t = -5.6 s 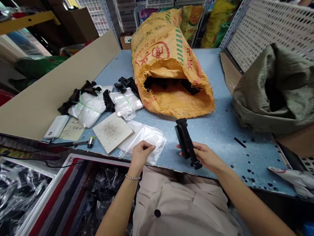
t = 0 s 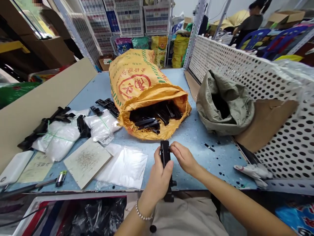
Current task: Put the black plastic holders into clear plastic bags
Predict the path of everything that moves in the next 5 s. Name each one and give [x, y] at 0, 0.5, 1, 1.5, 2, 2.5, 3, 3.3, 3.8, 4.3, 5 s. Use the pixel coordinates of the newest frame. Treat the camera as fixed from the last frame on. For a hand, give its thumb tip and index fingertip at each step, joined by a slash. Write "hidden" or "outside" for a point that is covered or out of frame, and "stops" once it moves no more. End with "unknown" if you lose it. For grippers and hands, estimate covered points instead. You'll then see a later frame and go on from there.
black plastic holder pair: [166, 164] [161, 161] [183, 160] stops
black plastic holder pair: hidden hidden [155, 127] [160, 155] [151, 151] [158, 164] [146, 153] [140, 149] [141, 147] [145, 151] [176, 158]
left hand: [168, 160]/[161, 146] [162, 153]/[164, 150] [152, 142]/[155, 135] [166, 149]/[166, 151] [155, 143]/[158, 145] unknown
right hand: [172, 148]/[171, 154] [160, 145]/[160, 147] [163, 134]/[156, 141] [165, 140]/[164, 142] [161, 170]/[164, 172] [167, 179]/[165, 176] [157, 174]/[163, 172] [157, 165]/[158, 164] [160, 161]/[163, 174] [161, 166]/[167, 162] [166, 141]/[166, 143]

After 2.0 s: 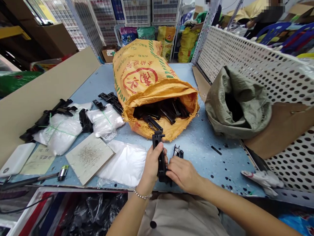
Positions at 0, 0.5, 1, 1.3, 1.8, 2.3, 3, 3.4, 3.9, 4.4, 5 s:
black plastic holder pair: [160, 156] [167, 171] [156, 161] [151, 158] [153, 157] [155, 158] [192, 170] stops
black plastic holder pair: hidden hidden hidden hidden hidden hidden [158, 127] [170, 150] [158, 154] [176, 170] [176, 170]
black plastic holder pair: hidden hidden hidden hidden hidden hidden hidden hidden hidden [169, 114] [167, 158]
right hand: [167, 173]/[169, 175] [173, 184]/[170, 181] [164, 180]/[170, 177] [164, 169]/[164, 167] [167, 165]/[169, 178] [166, 170]/[172, 165] [172, 143]/[171, 144] [175, 136]/[175, 140] [164, 137]/[167, 140] [171, 119]/[170, 123] [175, 131]/[172, 145]

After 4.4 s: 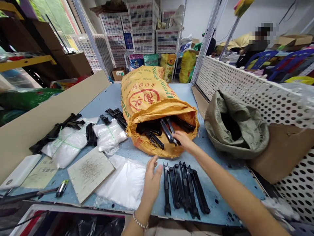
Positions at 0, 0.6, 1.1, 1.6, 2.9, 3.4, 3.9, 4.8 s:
black plastic holder pair: [197, 191] [197, 191] [197, 191] [197, 191] [196, 181] [202, 174] stops
black plastic holder pair: [169, 132] [165, 174] [156, 175] [162, 182] stops
black plastic holder pair: hidden hidden hidden [172, 137] [154, 185] [161, 190] [159, 186] [147, 173]
left hand: [161, 165]/[158, 155] [172, 166]/[166, 159] [153, 166]/[147, 159] [164, 167]/[156, 155] [152, 173]/[155, 173] [154, 188]/[149, 175] [136, 183]/[136, 188] [134, 183]/[134, 188]
right hand: [171, 136]/[171, 139] [174, 148]/[172, 163] [170, 146]/[170, 151] [180, 144]/[178, 139] [193, 184]/[191, 171] [166, 217]/[164, 197] [163, 203]/[158, 196] [151, 186]/[147, 185]

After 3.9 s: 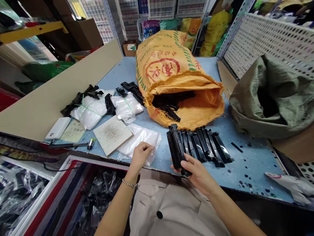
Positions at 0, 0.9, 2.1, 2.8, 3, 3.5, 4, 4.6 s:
black plastic holder pair: [177, 149] [166, 138] [160, 139] [161, 159] [161, 145] [125, 185] hidden hidden
clear plastic bag: [146, 142] [146, 142] [144, 143] [150, 139] [159, 139] [126, 177] hidden hidden
left hand: [153, 147]/[153, 151] [151, 147]/[151, 150] [147, 148]/[143, 143] [145, 152]/[147, 136] [154, 165]/[163, 148] [124, 195]/[129, 180] unknown
right hand: [181, 162]/[175, 158] [170, 149]/[165, 148] [165, 147]/[159, 148] [173, 161]/[166, 170] [168, 153]/[163, 156] [159, 150]/[158, 145] [139, 146]/[139, 146] [133, 149]/[130, 146]

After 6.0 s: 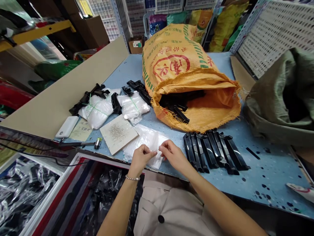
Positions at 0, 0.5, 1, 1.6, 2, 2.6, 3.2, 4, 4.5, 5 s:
black plastic holder pair: [206, 151] [206, 151] [206, 151] [206, 151] [206, 151] [205, 152] [187, 155] [169, 140] [168, 157] [147, 170]
black plastic holder pair: [193, 151] [193, 151] [193, 151] [169, 161] [165, 162] [121, 208] hidden hidden hidden hidden
clear plastic bag: [152, 146] [150, 146] [151, 146] [150, 143] [152, 144] [117, 203] hidden hidden hidden hidden
clear plastic bag: hidden hidden hidden hidden hidden hidden [151, 143] [150, 144] [153, 145] [146, 162]
left hand: [158, 152]/[149, 155] [153, 154]/[146, 155] [137, 154]/[145, 153] [152, 154]/[151, 141] [147, 160]/[152, 141] [127, 217]/[132, 212] [160, 151]/[159, 152] [151, 148]/[151, 150] [146, 152]/[151, 140] [150, 194]/[156, 179]
right hand: [159, 150]/[160, 149] [157, 149]/[160, 146] [180, 144]/[174, 140] [178, 164]/[179, 170] [168, 165]/[170, 171] [206, 153]/[206, 147] [192, 160]/[188, 152] [168, 148]/[167, 148] [174, 163]/[171, 165] [175, 171]/[168, 162]

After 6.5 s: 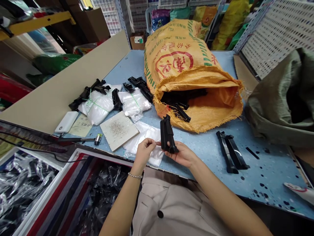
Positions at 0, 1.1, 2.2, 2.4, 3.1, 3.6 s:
black plastic holder pair: [232, 152] [232, 152] [232, 152] [234, 154] [180, 142] [163, 139]
black plastic holder pair: [167, 134] [167, 159] hidden hidden hidden hidden
left hand: [157, 144]/[155, 145] [148, 152]/[154, 136] unknown
right hand: [166, 143]/[163, 143] [176, 165]/[172, 165] [215, 154]/[214, 146] [235, 159]/[236, 152] [177, 153]/[174, 151] [163, 146]/[161, 146]

